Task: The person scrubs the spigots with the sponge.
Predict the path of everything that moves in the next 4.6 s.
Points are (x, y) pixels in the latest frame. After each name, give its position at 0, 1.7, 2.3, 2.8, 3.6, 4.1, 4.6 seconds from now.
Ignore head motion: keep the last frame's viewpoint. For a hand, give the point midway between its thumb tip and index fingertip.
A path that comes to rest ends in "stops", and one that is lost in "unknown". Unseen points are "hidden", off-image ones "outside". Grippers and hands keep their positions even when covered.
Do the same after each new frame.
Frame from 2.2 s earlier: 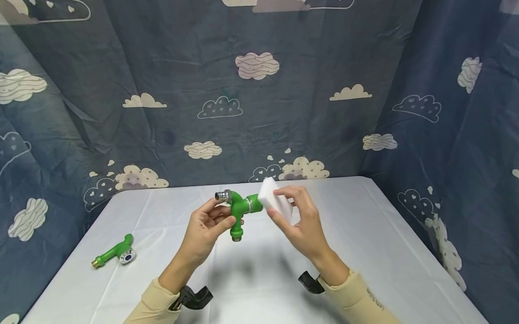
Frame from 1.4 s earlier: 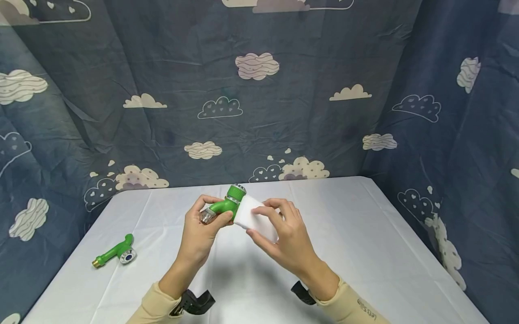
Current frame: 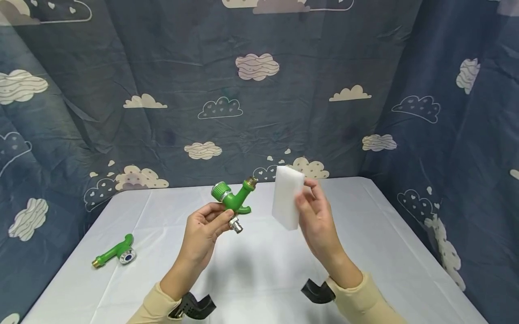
white sponge block: (287, 197) (272, 201) (273, 215) (283, 204) (272, 209) (264, 239) (257, 215)
green spigot with chrome nozzle: (234, 201) (237, 205) (239, 208) (236, 204) (253, 219) (228, 194) (239, 203)
left hand: (240, 211) (236, 208) (239, 209) (236, 208) (249, 219) (227, 202) (238, 209)
right hand: (294, 190) (285, 201) (284, 195) (288, 200) (280, 200) (266, 219) (260, 221)

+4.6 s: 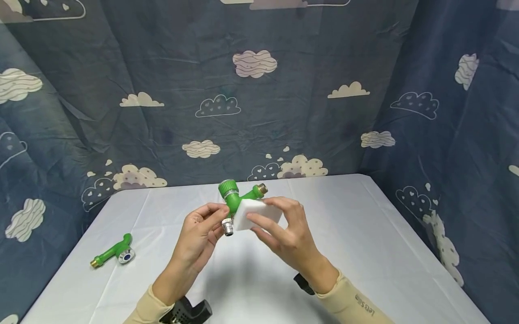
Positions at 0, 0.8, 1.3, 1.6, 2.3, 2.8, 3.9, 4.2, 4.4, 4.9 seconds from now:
white sponge block: (255, 213) (288, 189) (280, 204) (272, 202) (289, 190) (292, 189) (289, 191) (290, 190) (294, 191) (301, 196)
green spigot with chrome nozzle: (238, 202) (235, 207) (238, 211) (235, 208) (240, 209) (211, 231) stops
left hand: (236, 208) (240, 211) (242, 213) (237, 210) (239, 210) (215, 226) (188, 221) (166, 225) (148, 234) (133, 245)
right hand: (259, 220) (292, 190) (289, 193) (281, 201) (295, 190) (299, 189) (296, 188) (297, 186) (299, 185) (307, 192)

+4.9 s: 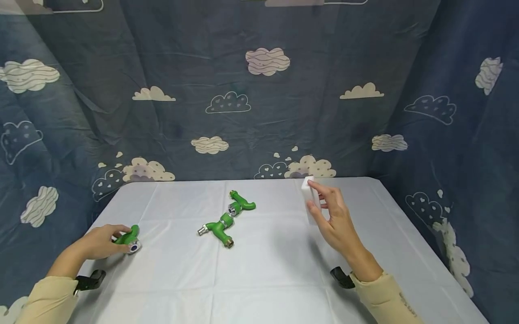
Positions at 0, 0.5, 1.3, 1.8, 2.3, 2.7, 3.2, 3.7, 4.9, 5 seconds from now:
white sponge block: (309, 197) (305, 199) (293, 200) (271, 211) (291, 198) (271, 212) (292, 198) (281, 206) (279, 205) (276, 207)
green spigot with plain spout: (126, 240) (125, 241) (179, 204) (255, 208) (273, 217) (264, 213) (267, 216) (266, 215) (264, 211) (267, 216)
left hand: (141, 238) (129, 242) (192, 209) (254, 215) (262, 224) (258, 217) (247, 216) (253, 218) (258, 207) (264, 212)
right hand: (315, 193) (312, 196) (299, 198) (270, 217) (290, 203) (273, 218) (292, 202) (284, 209) (285, 209) (281, 211)

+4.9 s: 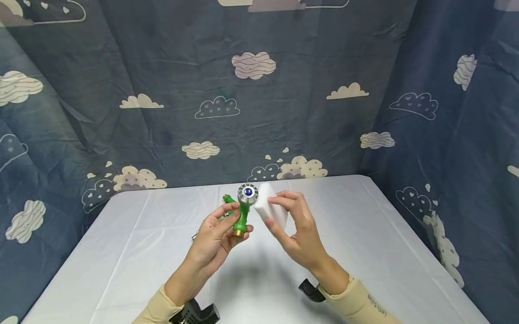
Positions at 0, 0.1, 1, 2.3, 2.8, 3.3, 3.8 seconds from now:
white sponge block: (269, 206) (267, 208) (266, 211) (267, 213) (266, 211) (270, 212) (261, 219)
green spigot with plain spout: (243, 210) (247, 215) (243, 221) (238, 224) (233, 213) (237, 214) (231, 213)
left hand: (249, 209) (255, 213) (254, 225) (249, 231) (243, 214) stops
right hand: (276, 209) (271, 212) (272, 214) (276, 213) (273, 215) (274, 214) (268, 220)

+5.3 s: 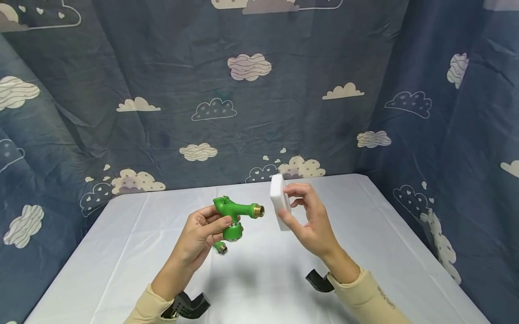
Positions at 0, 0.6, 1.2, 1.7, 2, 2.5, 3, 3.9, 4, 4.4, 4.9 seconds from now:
white sponge block: (280, 202) (270, 214) (266, 220) (273, 225) (265, 226) (264, 229) (261, 221) (272, 212) (272, 212) (274, 240) (271, 240)
green spigot with plain spout: (233, 212) (238, 223) (240, 225) (236, 222) (241, 233) (242, 233) (238, 225) (235, 235) (237, 234) (243, 237) (235, 226)
left hand: (240, 212) (247, 225) (247, 228) (244, 226) (249, 234) (248, 234) (247, 229) (250, 235) (249, 234) (248, 233) (242, 229)
right hand: (288, 202) (278, 211) (271, 216) (277, 222) (270, 225) (268, 227) (269, 225) (276, 216) (277, 213) (273, 231) (272, 229)

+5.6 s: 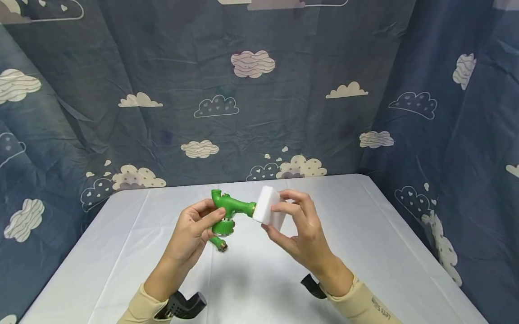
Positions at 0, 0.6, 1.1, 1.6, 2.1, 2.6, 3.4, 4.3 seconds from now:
white sponge block: (268, 208) (280, 199) (266, 206) (262, 228) (266, 215) (273, 210) (269, 228) (264, 254)
green spigot with plain spout: (230, 208) (235, 211) (233, 216) (233, 208) (231, 214) (246, 232) (223, 201) (245, 230)
left hand: (234, 207) (240, 213) (243, 217) (238, 212) (239, 210) (250, 229) (226, 201) (240, 231)
right hand: (278, 212) (284, 204) (273, 214) (267, 218) (269, 218) (277, 210) (274, 224) (263, 228)

